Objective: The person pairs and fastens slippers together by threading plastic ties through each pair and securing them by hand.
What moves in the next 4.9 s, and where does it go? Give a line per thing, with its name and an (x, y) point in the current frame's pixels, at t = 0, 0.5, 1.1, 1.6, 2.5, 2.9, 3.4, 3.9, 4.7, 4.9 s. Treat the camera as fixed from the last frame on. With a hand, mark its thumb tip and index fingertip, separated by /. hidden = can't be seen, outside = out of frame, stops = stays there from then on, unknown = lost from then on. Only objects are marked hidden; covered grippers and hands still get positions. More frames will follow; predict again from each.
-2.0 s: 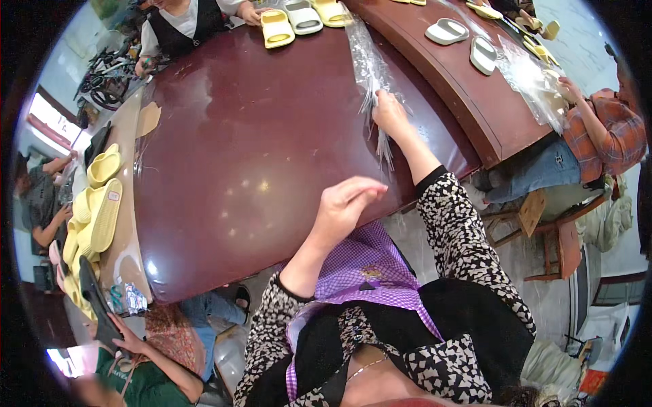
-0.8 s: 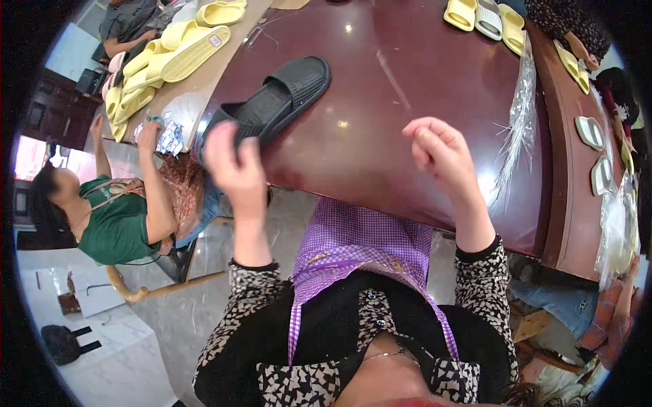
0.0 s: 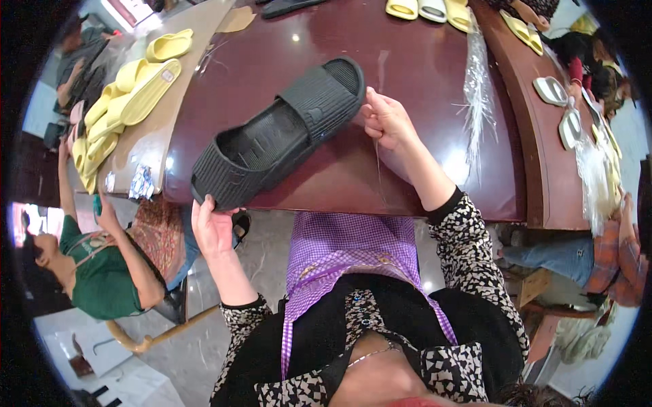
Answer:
black slipper: (248, 158) (255, 168) (307, 133) (320, 177) stops
black slipper: (314, 110) (336, 117) (374, 180) stops
thin clear plastic tie: (375, 142) (385, 82) (373, 59) (366, 69) (379, 196) (356, 173) (347, 140) (354, 159) (360, 143) (360, 141)
left hand: (207, 196)/(207, 181) (198, 209)/(193, 191) (279, 75)/(275, 68) (364, 130)/(371, 125) (353, 214)/(351, 212) (341, 170)/(339, 169) (331, 152)/(327, 150) (336, 154)/(333, 149) (352, 164)/(353, 157) (352, 159)/(352, 151)
right hand: (368, 91)/(363, 99) (380, 87)/(378, 94) (371, 67)/(368, 74) (367, 68)/(354, 80) (400, 165)/(407, 174) (380, 134)/(387, 144) (380, 86)/(387, 91) (378, 94)/(381, 96) (340, 99)/(346, 105) (345, 88)/(345, 92)

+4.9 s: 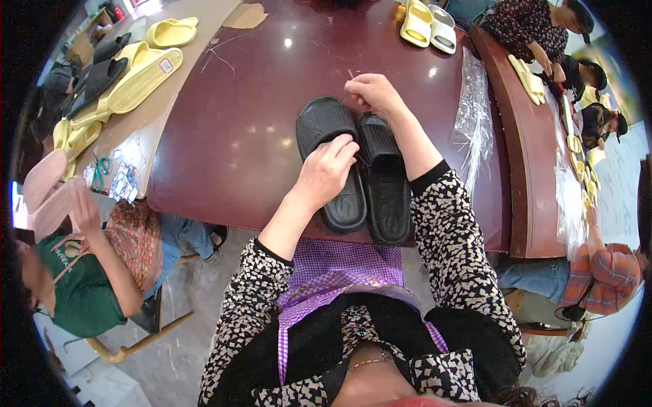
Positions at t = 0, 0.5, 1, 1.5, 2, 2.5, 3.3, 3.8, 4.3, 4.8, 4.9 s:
black slipper: (330, 158) (330, 158) (330, 158) (330, 158) (330, 158) (330, 158) (330, 158) (321, 165) (489, 73) (550, 80) (550, 80)
black slipper: (386, 178) (386, 178) (386, 178) (386, 178) (386, 178) (386, 178) (386, 178) (376, 151) (517, 92) (572, 107) (572, 107)
thin clear plastic tie: (361, 140) (341, 105) (328, 102) (331, 91) (327, 92) (325, 95) (341, 99) (331, 87) hidden hidden hidden
left hand: (353, 159)/(353, 150) (336, 107)/(335, 98) (319, 104)/(323, 101) (318, 91)/(324, 91) (316, 90)/(322, 91) (317, 94)/(323, 93) (281, 85)/(281, 78) (285, 87)/(289, 88) (278, 85)/(284, 86) stops
right hand: (345, 88)/(345, 92) (340, 100)/(337, 101) (333, 97)/(327, 93) (346, 91)/(342, 86) (339, 94)/(338, 89) (337, 97)/(335, 94) (382, 124)/(382, 122) (339, 146)/(358, 147) (525, 82)/(528, 86) (483, 121)/(483, 123) (477, 123)/(480, 127)

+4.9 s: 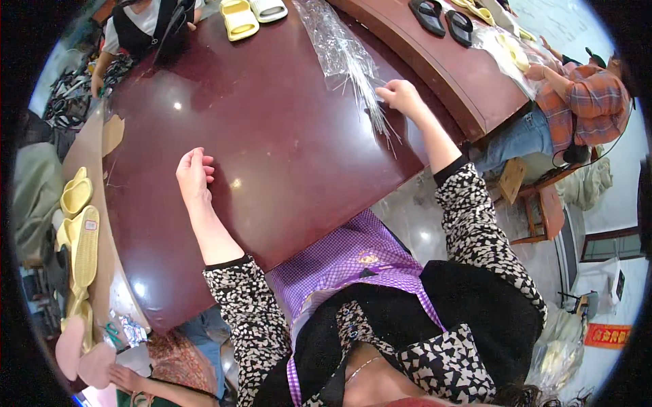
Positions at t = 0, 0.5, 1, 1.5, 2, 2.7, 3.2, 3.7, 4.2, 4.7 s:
clear bag of plastic ties: (344, 59) (344, 59) (344, 57) (342, 56) (338, 54) (337, 59) (330, 57) (327, 64) (327, 58) (330, 57)
left hand: (198, 149)/(202, 148) (200, 148)/(202, 146) (349, 113)/(351, 105) (352, 91)/(356, 89) (364, 140)/(367, 135) (380, 158)/(383, 151) (368, 175)/(372, 168) (326, 107)/(325, 87) (341, 85)/(323, 61) (335, 86)/(321, 67)
right hand: (378, 92)/(384, 94) (379, 95)/(382, 98) (364, 116)/(366, 118) (354, 108)/(359, 100) (356, 87)/(355, 85) (350, 91)/(347, 89) (354, 85)/(349, 77) (363, 85)/(362, 79) (360, 90)/(361, 90) (368, 105)/(363, 110)

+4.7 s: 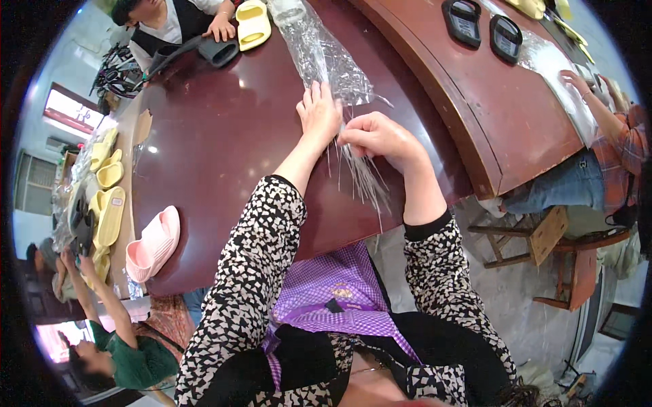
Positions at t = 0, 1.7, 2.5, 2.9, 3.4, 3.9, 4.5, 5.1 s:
clear bag of plastic ties: (331, 71) (331, 73) (324, 73) (275, 88) stops
pink slipper: (146, 255) (146, 255) (146, 255) (146, 255) (156, 247) (172, 232) (178, 226) (199, 229)
pink slipper: (163, 231) (163, 231) (163, 231) (163, 231) (163, 231) (163, 231) (212, 190) (241, 188)
thin clear plastic tie: hidden hidden hidden hidden (316, 165) (250, 203) (287, 202) hidden
left hand: (338, 103)/(323, 82) (339, 93)/(324, 78) (343, 103)/(333, 80) (288, 129)/(271, 96) (143, 274)/(145, 275) (161, 259)/(164, 250) (156, 256)/(158, 247) (153, 227)/(157, 219)
right hand: (349, 137)/(346, 141) (356, 101)/(358, 89) (518, 146)/(523, 125) (514, 173)/(518, 147) (329, 177)/(318, 170) (231, 191)/(234, 194) (244, 141)/(250, 147) (268, 114)/(269, 121)

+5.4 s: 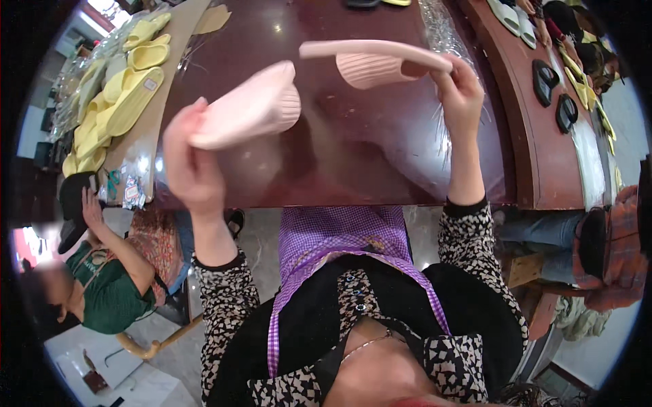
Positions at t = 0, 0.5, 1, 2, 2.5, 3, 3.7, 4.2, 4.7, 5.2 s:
pink slipper: (248, 107) (290, 138) (288, 146) (310, 132) stops
pink slipper: (375, 58) (360, 112) (365, 113) (401, 96) (372, 133) stops
thin clear plastic tie: hidden hidden (350, 151) hidden hidden (398, 181) (381, 198) (379, 197) (362, 168) (358, 142)
left hand: (203, 129)/(195, 113) (288, 183)/(295, 176) (292, 196)/(299, 190) (274, 81)/(280, 72) (276, 77)/(269, 70) (382, 160)/(389, 152) (365, 222)/(372, 212) (367, 225)/(372, 215) (347, 175)/(346, 172) (344, 170)/(342, 169)
right hand: (432, 68)/(431, 57) (401, 148)/(398, 137) (406, 153)/(403, 140) (434, 43)/(427, 46) (394, 65)/(387, 73) (441, 92)/(415, 113) (391, 182)/(399, 207) (389, 180)/(400, 208) (387, 141)/(388, 164) (409, 120)/(410, 138)

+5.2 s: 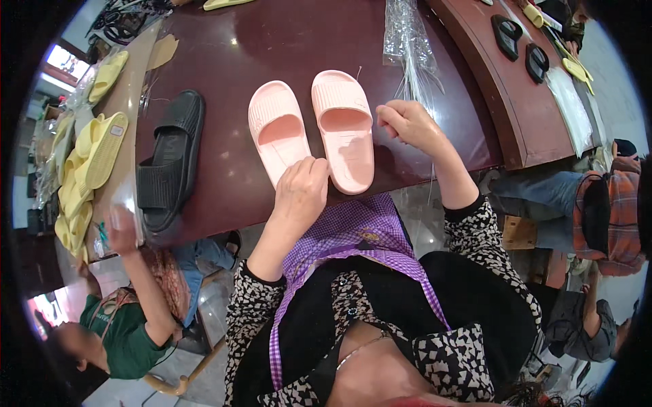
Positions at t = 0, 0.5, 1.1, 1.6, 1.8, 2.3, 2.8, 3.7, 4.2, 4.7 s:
thin clear plastic tie: (334, 142) (245, 190) (322, 178) (340, 200) (334, 178) (332, 147) (323, 135) (325, 62) (280, 86) (286, 66)
left hand: (326, 173)/(324, 173) (250, 202)/(259, 196) (255, 184)/(261, 182) (293, 184)/(299, 185) (296, 153)/(302, 155) (290, 141)/(297, 141) (280, 150)/(287, 149) (289, 117)/(292, 115) (290, 116)/(295, 113) (276, 114)/(282, 109)
right hand: (381, 109)/(385, 127) (350, 172)/(340, 163) (381, 147)/(371, 147) (364, 136)/(368, 130) (361, 132)/(362, 124) (371, 151)/(365, 126) (371, 140)/(366, 121) (329, 73)/(333, 71) (284, 83)/(274, 85) (298, 69)/(294, 67)

